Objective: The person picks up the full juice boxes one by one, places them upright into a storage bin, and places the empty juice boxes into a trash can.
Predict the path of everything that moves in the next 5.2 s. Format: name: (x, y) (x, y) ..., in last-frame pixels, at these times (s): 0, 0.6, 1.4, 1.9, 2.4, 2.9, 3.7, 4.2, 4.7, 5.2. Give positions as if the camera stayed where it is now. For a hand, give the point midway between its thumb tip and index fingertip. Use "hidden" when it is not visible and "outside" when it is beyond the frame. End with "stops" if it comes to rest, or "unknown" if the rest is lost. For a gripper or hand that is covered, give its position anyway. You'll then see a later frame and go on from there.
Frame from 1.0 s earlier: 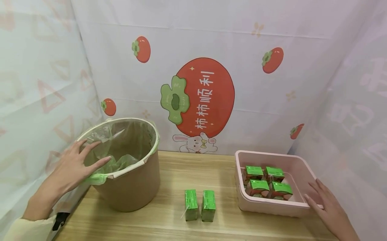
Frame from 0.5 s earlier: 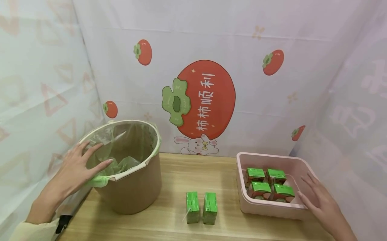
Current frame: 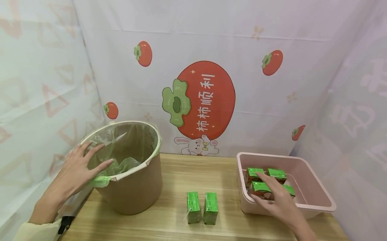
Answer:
green juice box: (210, 208) (210, 208) (211, 207) (208, 189) (184, 158) (147, 135) hidden hidden hidden hidden
right hand: (254, 186) (212, 202) (211, 203) (208, 183) (183, 152) (147, 128) (148, 141) (174, 171) (184, 188) (189, 201)

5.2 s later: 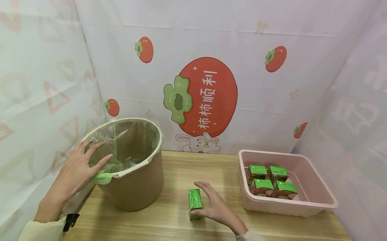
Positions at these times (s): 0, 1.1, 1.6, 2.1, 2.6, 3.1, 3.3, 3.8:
green juice box with straw: (195, 204) (193, 197) (185, 180) (174, 160) (165, 142) (150, 134) (144, 133) (146, 156)
right hand: (192, 199) (192, 192) (182, 173) (172, 152) (163, 132) (148, 124) (141, 124) (136, 126)

